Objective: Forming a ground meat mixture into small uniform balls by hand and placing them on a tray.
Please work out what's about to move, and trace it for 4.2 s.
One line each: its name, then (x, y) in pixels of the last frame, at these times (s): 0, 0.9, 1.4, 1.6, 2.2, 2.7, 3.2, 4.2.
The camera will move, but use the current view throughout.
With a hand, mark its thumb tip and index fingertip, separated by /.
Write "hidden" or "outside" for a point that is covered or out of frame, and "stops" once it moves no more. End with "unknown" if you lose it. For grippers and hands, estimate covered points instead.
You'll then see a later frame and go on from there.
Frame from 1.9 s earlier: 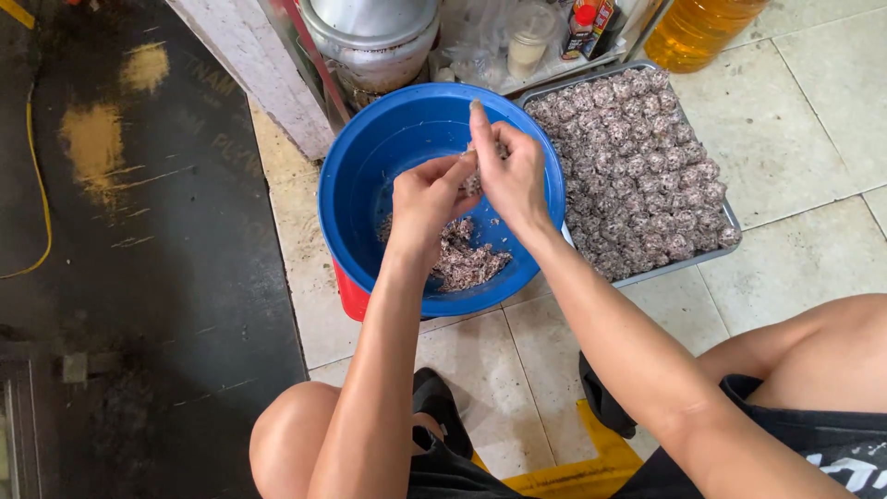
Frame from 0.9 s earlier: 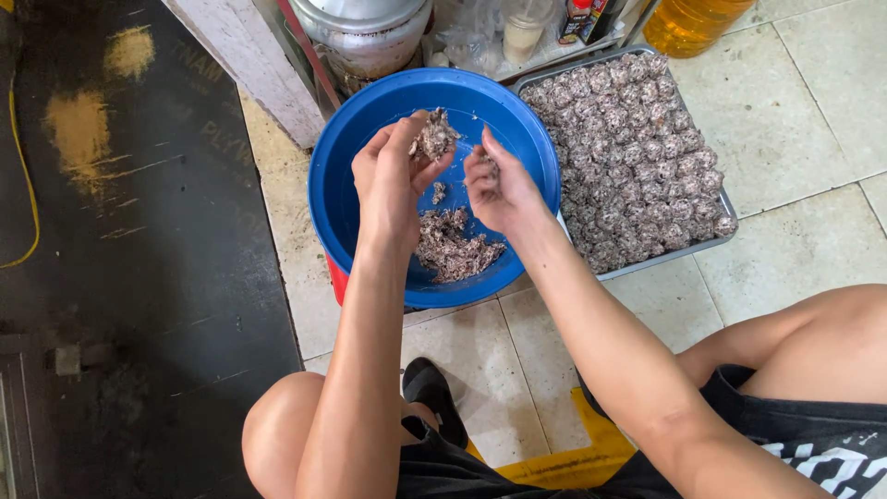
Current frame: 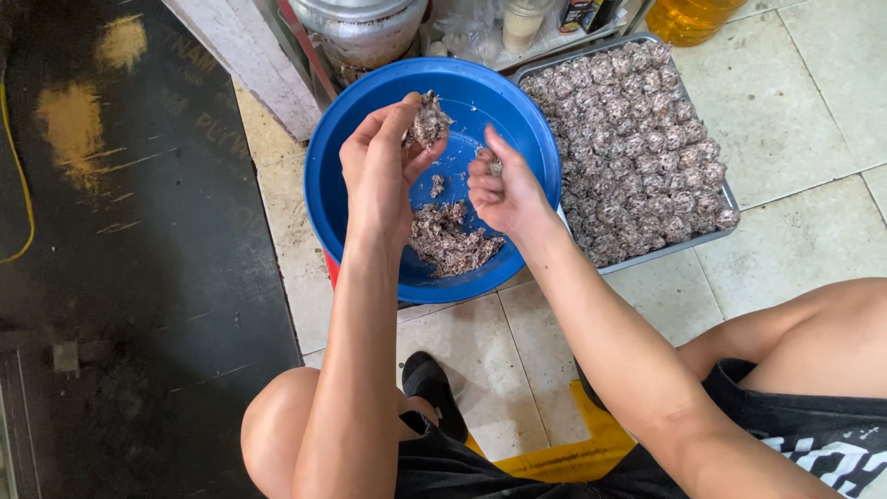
small ground meat ball: (491, 166) (699, 115) (650, 84) hidden hidden hidden hidden hidden
small ground meat ball: (427, 122) (416, 110) (420, 117) (424, 122) (471, 165) (460, 154) (450, 142) (472, 180)
left hand: (409, 99)/(418, 108) (397, 87)/(405, 94) (400, 94)/(408, 102) (404, 97)/(412, 107) (387, 95)/(422, 112) (347, 74)/(392, 77) (379, 88)/(402, 95) (390, 82)/(402, 84)
right hand: (493, 127)/(488, 156) (727, 85)/(703, 95) (642, 81)/(649, 73) (670, 51)/(667, 39) (470, 109)/(450, 137) (437, 163)/(439, 157) (446, 146)/(438, 143) (475, 143)/(463, 153)

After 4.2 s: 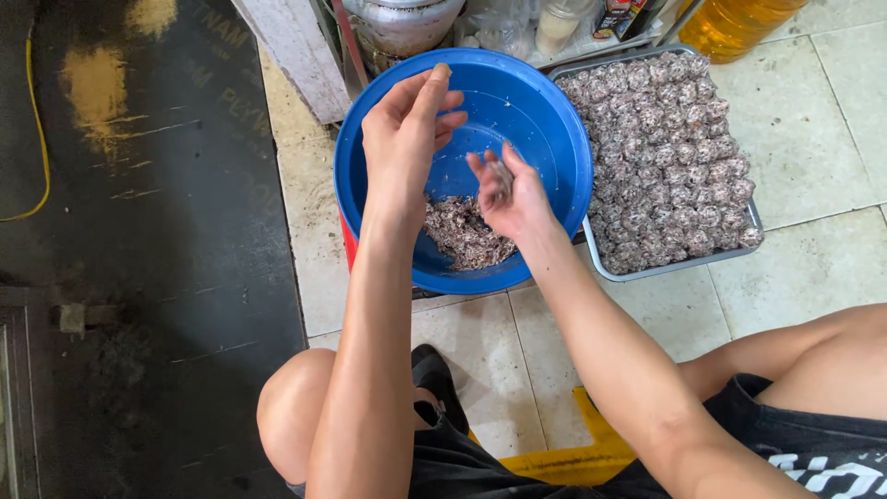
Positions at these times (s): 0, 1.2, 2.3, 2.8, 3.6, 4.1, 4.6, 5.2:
small ground meat ball: (499, 180) (500, 179) (527, 160) (679, 136) hidden hidden hidden hidden
small ground meat ball: hidden hidden hidden hidden hidden hidden (443, 219) (491, 136)
left hand: (439, 70)/(447, 74) (437, 66)/(443, 69) (433, 61)/(442, 64) (444, 52)/(448, 60) (420, 60)/(428, 61) (394, 57)/(405, 50) (396, 60)/(409, 55) (433, 96)/(441, 108)
right hand: (507, 142)/(493, 151) (509, 143)/(490, 156) (538, 130)/(519, 135) (694, 105)/(669, 116) (624, 119)/(630, 103) (425, 213)/(409, 201) (446, 237)/(432, 209) (467, 164)/(456, 149)

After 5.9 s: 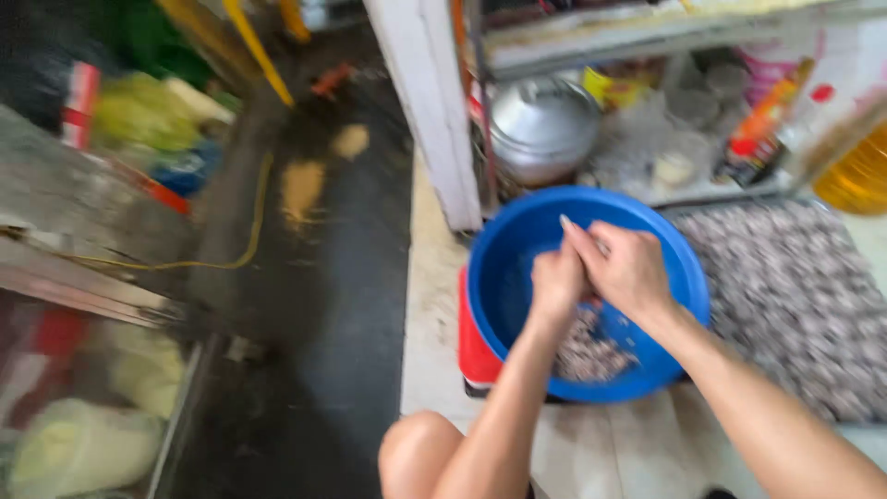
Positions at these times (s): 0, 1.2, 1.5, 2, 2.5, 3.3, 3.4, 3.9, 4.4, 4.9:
small ground meat ball: hidden (607, 289) (595, 282) (609, 295) (613, 304) (795, 290) (787, 286) hidden hidden hidden
small ground meat ball: hidden hidden hidden hidden hidden hidden hidden hidden (630, 252) (667, 275)
small ground meat ball: hidden (565, 236) (568, 234) (571, 238) (567, 239) (577, 249) (578, 252) (590, 262) (603, 271) (578, 238)
left hand: (568, 226)/(596, 266) (548, 201)/(579, 213) (556, 194)/(584, 209) (563, 198)/(587, 211) (561, 199)/(583, 211) (576, 202)/(594, 226) (570, 206)/(598, 234) (578, 218)/(589, 209) (584, 217)/(613, 265) (592, 216)/(596, 227)
right hand: (566, 230)/(591, 253) (620, 250)/(619, 282) (610, 266)/(594, 266) (625, 259)/(612, 286) (622, 264)/(621, 291) (782, 293)/(798, 277) (784, 294)/(802, 281) (594, 238)/(592, 263) (608, 233)/(601, 247) (673, 238)/(667, 262)

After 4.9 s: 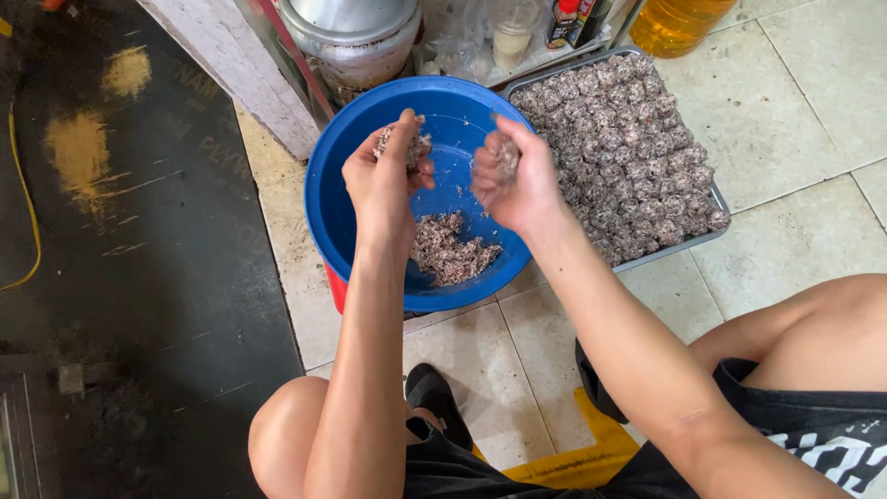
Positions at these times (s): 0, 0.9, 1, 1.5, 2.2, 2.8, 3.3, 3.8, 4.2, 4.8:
small ground meat ball: (507, 159) (475, 204) (475, 212) (475, 218) (652, 146) hidden hidden hidden hidden hidden
small ground meat ball: (405, 146) (410, 142) (411, 142) (407, 137) (417, 146) (432, 161) (479, 147) (492, 158) (475, 190) (472, 203)
left hand: (410, 115)/(422, 127) (407, 109)/(426, 117) (409, 109)/(427, 117) (400, 103)/(419, 112) (407, 108)/(424, 124) (376, 121)/(424, 127) (463, 163)/(458, 154) (436, 154)/(431, 146) (413, 124)/(418, 123) (412, 116)/(415, 116)
right hand: (503, 116)/(503, 146) (478, 165)/(472, 194) (476, 169)/(479, 198) (471, 167)/(477, 203) (653, 126)/(645, 127) (443, 170)/(445, 132) (457, 111)/(464, 149) (498, 107)/(480, 139) (474, 145)/(469, 167) (476, 158)/(465, 191)

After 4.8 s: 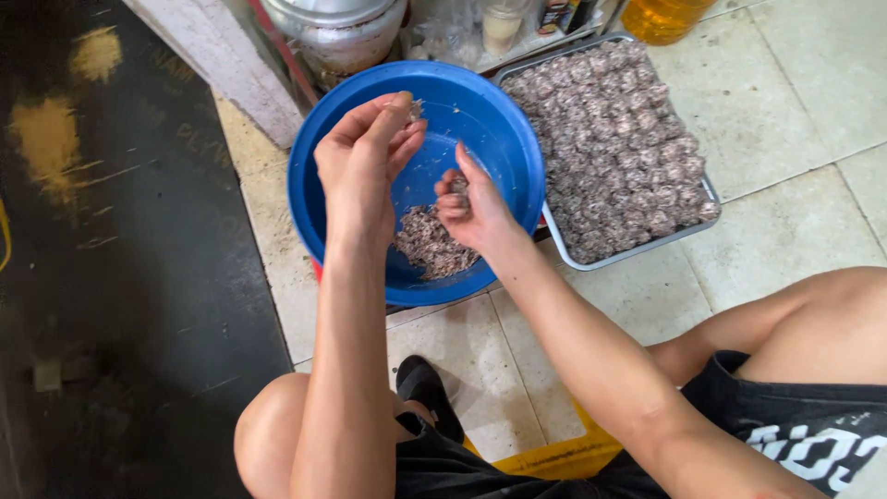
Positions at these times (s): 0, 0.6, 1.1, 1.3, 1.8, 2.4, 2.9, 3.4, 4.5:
small ground meat ball: (460, 191) (463, 200) (485, 191) (491, 189) (638, 128) hidden hidden hidden hidden
large handful of ground meat mixture: hidden hidden hidden hidden hidden hidden (425, 239) (438, 229) (399, 171)
left hand: (397, 101)/(400, 100) (399, 104)/(405, 106) (398, 106)/(405, 107) (394, 107)/(401, 105) (380, 93)/(388, 95) (389, 99)/(394, 99) (380, 109)/(370, 95) (377, 106)/(373, 103) (363, 118)/(408, 126)
right hand: (464, 145)/(454, 179) (463, 156)/(461, 184) (485, 158)/(478, 174) (487, 149)/(492, 176) (649, 90)/(638, 114) (593, 89)/(590, 77) (439, 261)/(436, 217) (447, 236)/(440, 211) (392, 136)/(387, 116)

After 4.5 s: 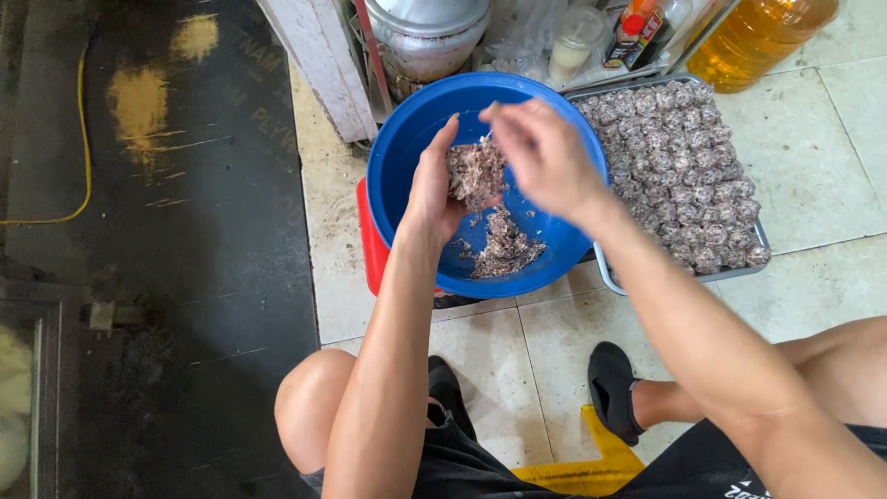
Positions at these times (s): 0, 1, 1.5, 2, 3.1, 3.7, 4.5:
small ground meat ball: hidden (518, 154) (551, 148) (522, 195) (518, 200) (526, 202) (647, 181)
large handful of ground meat mixture: (475, 172) (488, 189) (456, 157) (461, 149) (458, 147) (456, 143) (465, 147)
left hand: (453, 117)/(491, 131) (475, 133)/(499, 146) (479, 134)/(485, 133) (481, 116)/(484, 117) (477, 113)/(477, 120) (476, 108)/(481, 109) (484, 102)/(484, 116)
right hand: (486, 137)/(480, 118) (484, 132)/(497, 160) (567, 105)/(542, 136) (528, 149)/(523, 173) (524, 167)/(512, 180) (536, 165)/(525, 180) (657, 145)/(645, 166)

